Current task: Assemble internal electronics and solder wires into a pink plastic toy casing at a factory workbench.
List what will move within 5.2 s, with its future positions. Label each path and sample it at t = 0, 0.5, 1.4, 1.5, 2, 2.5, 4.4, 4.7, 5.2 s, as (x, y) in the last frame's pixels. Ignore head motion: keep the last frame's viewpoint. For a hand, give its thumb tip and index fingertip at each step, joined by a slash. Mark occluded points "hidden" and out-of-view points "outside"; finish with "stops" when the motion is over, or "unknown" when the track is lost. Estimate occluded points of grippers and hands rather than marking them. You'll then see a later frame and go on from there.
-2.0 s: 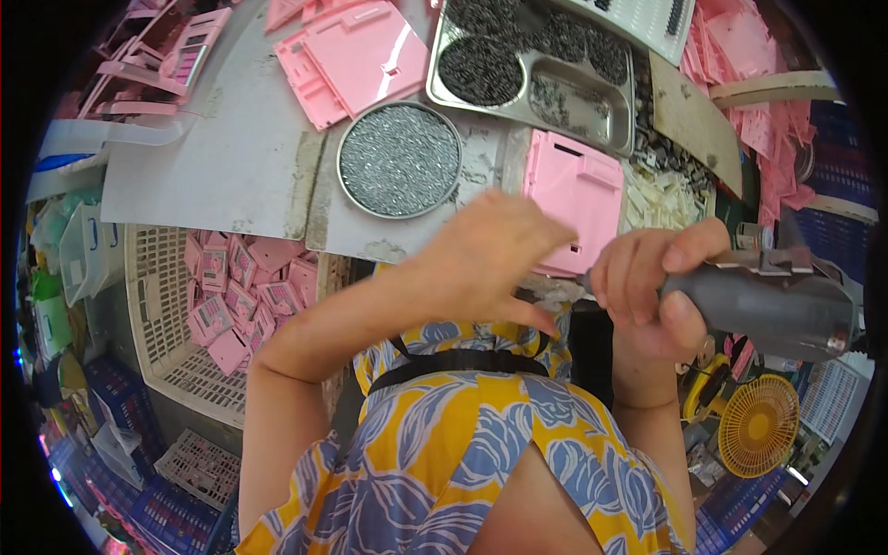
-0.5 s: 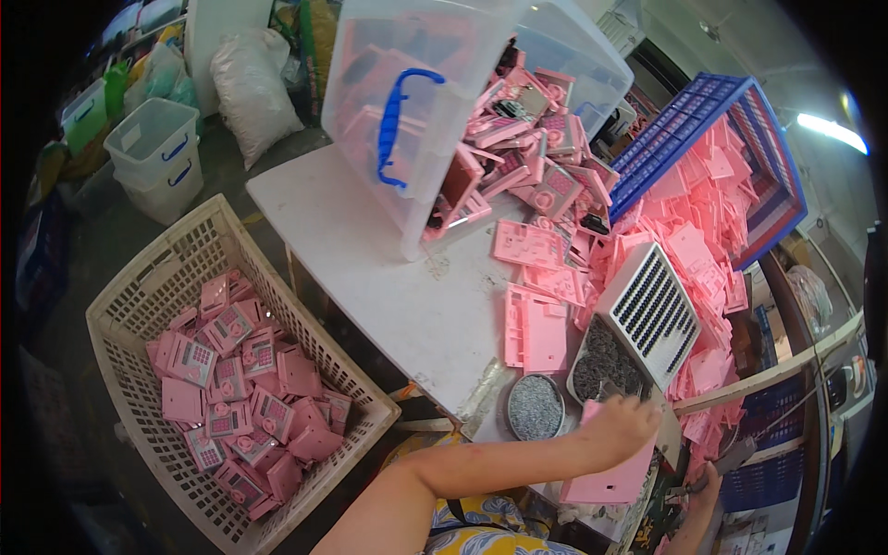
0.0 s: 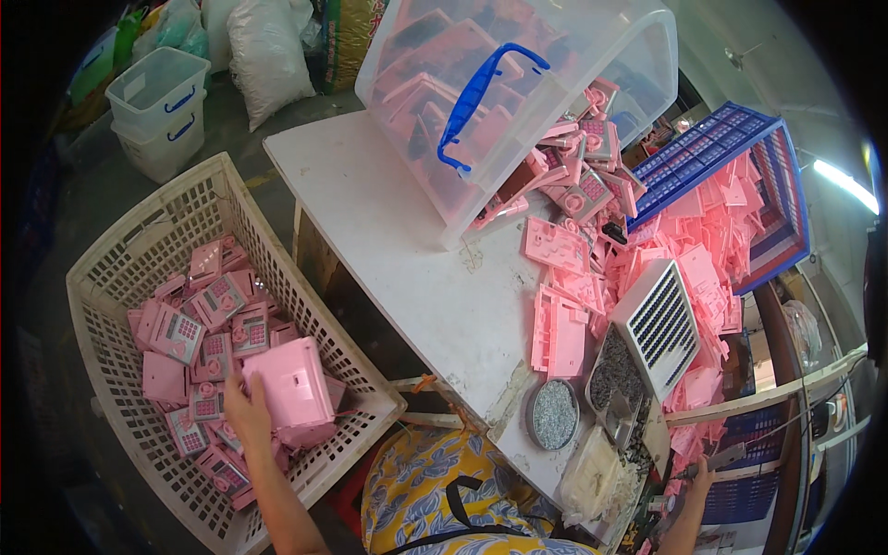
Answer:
grey electric screwdriver: (717, 461) (717, 455) (726, 433) (716, 351) stops
closed pink toy casing: (289, 384) (240, 350) (240, 350) (240, 350) (240, 350) (240, 350) hidden hidden hidden
open pink toy casing with circuit board and wires: hidden hidden hidden hidden hidden (616, 194) (587, 478) (600, 474) (606, 471)
left hand: (255, 376)/(246, 376) (288, 394)/(269, 387) (573, 285)/(577, 260) (558, 278)/(560, 253) (568, 284)/(568, 259) (559, 282)/(561, 262) (572, 481)/(593, 453) (581, 477)/(597, 452) (589, 494)/(591, 489)
right hand: (700, 458)/(702, 456) (692, 455)/(695, 453) (677, 444)/(689, 438) (698, 447)/(716, 448) (638, 240)/(665, 218) (622, 199)/(631, 200) (604, 472)/(608, 466) (609, 481)/(606, 476) (601, 480)/(599, 485)

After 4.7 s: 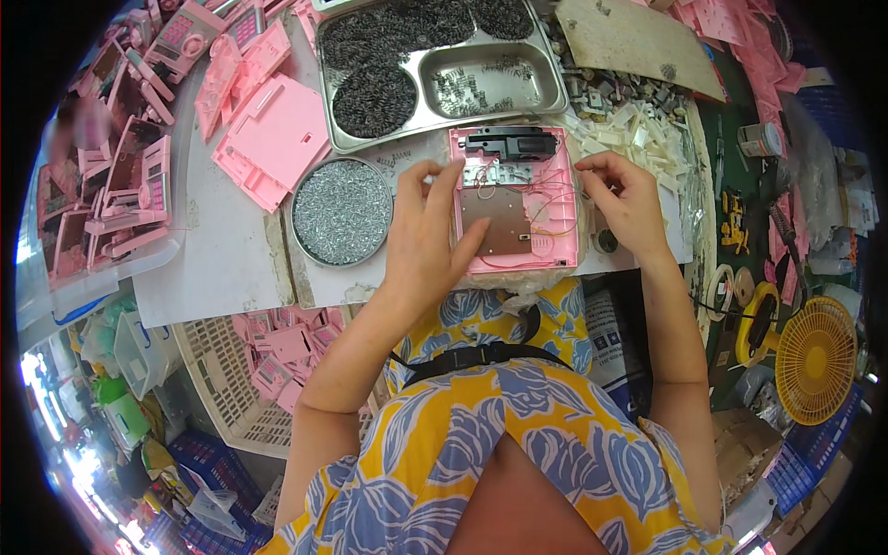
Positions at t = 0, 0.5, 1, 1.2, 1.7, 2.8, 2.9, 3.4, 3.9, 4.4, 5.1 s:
left hand: (483, 228)/(469, 176) (543, 230)/(537, 222) (551, 239)/(548, 217) (547, 238)/(551, 222) (519, 212)/(509, 206) (463, 302)/(457, 300) (466, 327)/(463, 319) (472, 286)/(474, 270) (479, 288)/(476, 273) (481, 284)/(478, 268) (470, 285)/(468, 270)
right hand: (582, 175)/(580, 165) (571, 180)/(580, 186) (573, 192)/(587, 204) (567, 193)/(588, 200) (570, 174)/(576, 181) (488, 289)/(487, 268) (481, 288)/(483, 270) (600, 111)/(605, 98) outside (666, 164)/(668, 143) (543, 256)/(551, 246)

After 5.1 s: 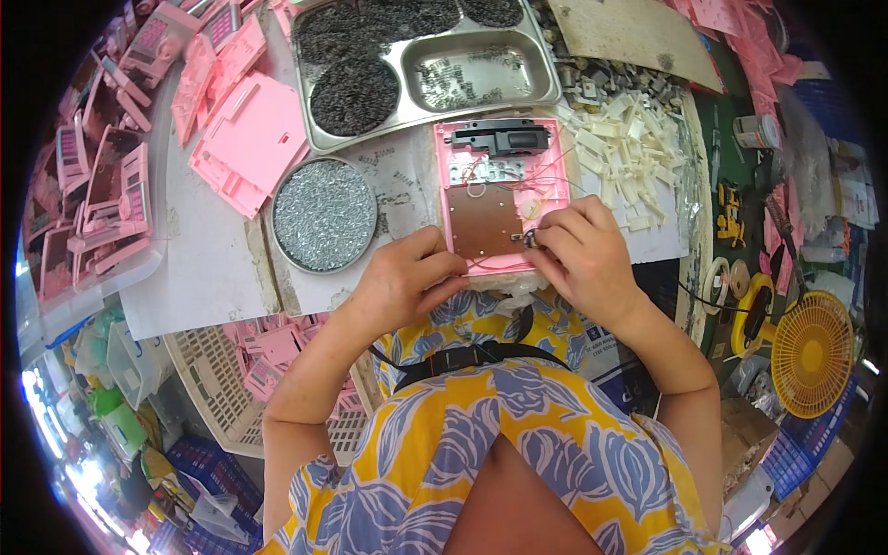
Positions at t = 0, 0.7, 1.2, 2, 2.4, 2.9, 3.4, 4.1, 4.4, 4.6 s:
white plastic latch: hidden hidden (623, 133) (582, 115) (485, 38) (471, 18) (531, 176) (545, 221) (536, 227) (551, 231)
small metal spring: hidden hidden hidden (493, 102) (462, 47) (441, 39) (486, 176) hidden hidden hidden
left hand: (460, 285)/(458, 270) (471, 138)/(463, 132) (494, 63)/(490, 53) (472, 98)/(473, 89) (464, 58)/(452, 67) (439, 48)/(455, 75) (470, 183)/(484, 190) (519, 233)/(525, 253) (521, 239)/(519, 258) (524, 233)/(520, 239)
right hand: (535, 253)/(544, 242) (601, 151)/(602, 138) (625, 147)/(632, 142) (571, 134)/(574, 103) (479, 62)/(484, 34) (473, 40)/(472, 20) (538, 197)/(531, 170) (568, 247)/(564, 225) (561, 252)/(553, 231) (559, 246)/(547, 217)

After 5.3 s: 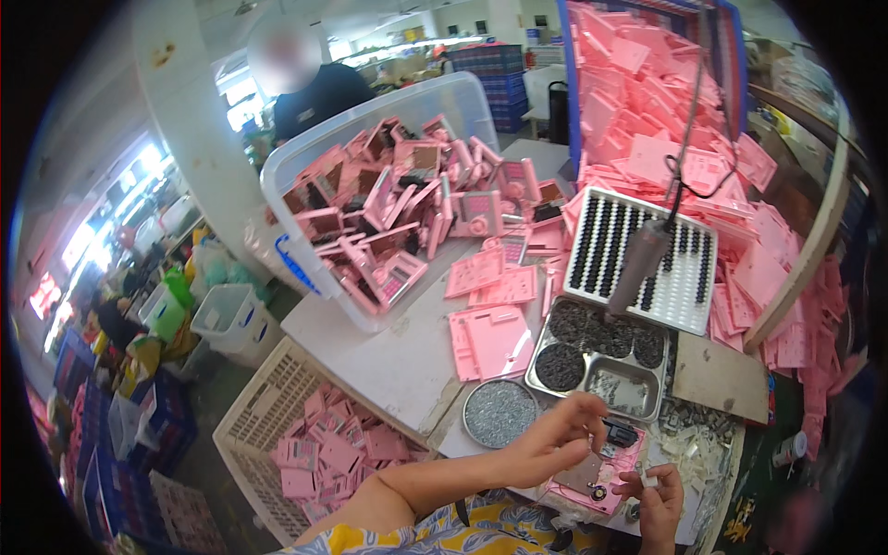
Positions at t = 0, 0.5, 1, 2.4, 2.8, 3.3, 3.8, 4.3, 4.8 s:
white plastic latch: (648, 479) (656, 472) (635, 460) (630, 469) (631, 473) (629, 471) (676, 497) (686, 485) (653, 486)
small metal spring: hidden hidden hidden hidden hidden hidden hidden (670, 474) (639, 473)
left hand: (585, 446)/(604, 416) outside outside (289, 479)/(342, 501) (277, 477)/(334, 497) (300, 467)/(353, 487) (367, 434)/(423, 442) (582, 466)/(587, 459) (605, 485)/(602, 479)
right hand: (647, 489)/(649, 472) (653, 481)/(653, 460) (636, 470)/(634, 448) (634, 483)/(634, 461) (633, 483)/(633, 464) (629, 483)/(633, 463) (662, 509)/(673, 490) (670, 492)/(680, 474) (651, 500)/(659, 484)

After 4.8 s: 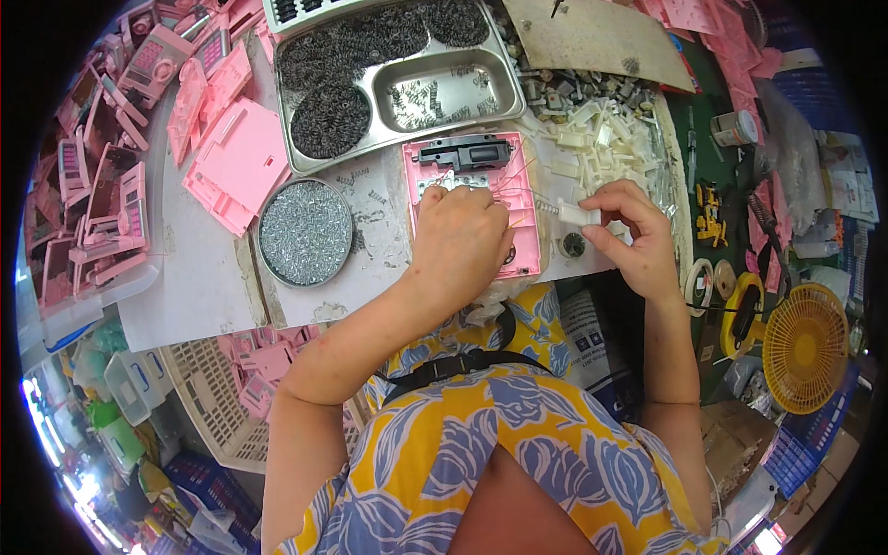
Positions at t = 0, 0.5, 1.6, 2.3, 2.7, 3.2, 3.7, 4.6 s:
white plastic latch: (579, 215) (523, 220) (514, 218) stops
small metal spring: (547, 207) (497, 220) hidden (490, 221) stops
small grey motor: hidden hidden hidden hidden (592, 131) (633, 179) (637, 197) (619, 223)
small motor with pale gear: hidden hidden hidden hidden (573, 122) (558, 7) (540, 8) hidden
left hand: (506, 234)/(496, 229) (483, 267)/(493, 252) (476, 273)/(495, 245) (517, 154)/(527, 135) (583, 137)/(569, 116) (558, 13)/(552, 9) (551, 15)/(548, 8) (580, 32)/(574, 22)
right hand: (587, 233)/(585, 207) (546, 232)/(538, 212) (577, 161)/(575, 138) (556, 115)/(562, 99) (599, 130)/(596, 126) (632, 202)/(630, 155) (638, 219)/(636, 174) (620, 245)/(620, 200)

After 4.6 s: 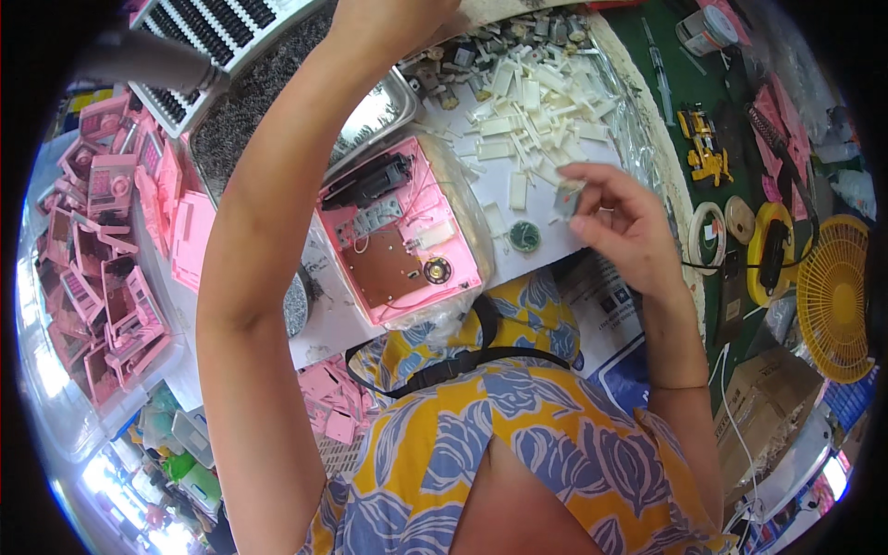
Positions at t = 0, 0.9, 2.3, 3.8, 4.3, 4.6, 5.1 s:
small grey motor: (568, 198) (483, 271) (470, 278) (479, 262) (472, 263) (466, 257) (437, 192)
left hand: outside (457, 300)/(449, 266) (416, 263)/(396, 244) (451, 279)/(433, 265) (440, 272)/(433, 265) (439, 271)/(430, 264) (346, 246)/(344, 235)
right hand: (575, 226)/(564, 169) (488, 298)/(469, 238) (483, 283)/(466, 274) (481, 267)/(497, 266) (478, 268)/(478, 265) (479, 262)/(460, 252) (448, 209)/(440, 179)

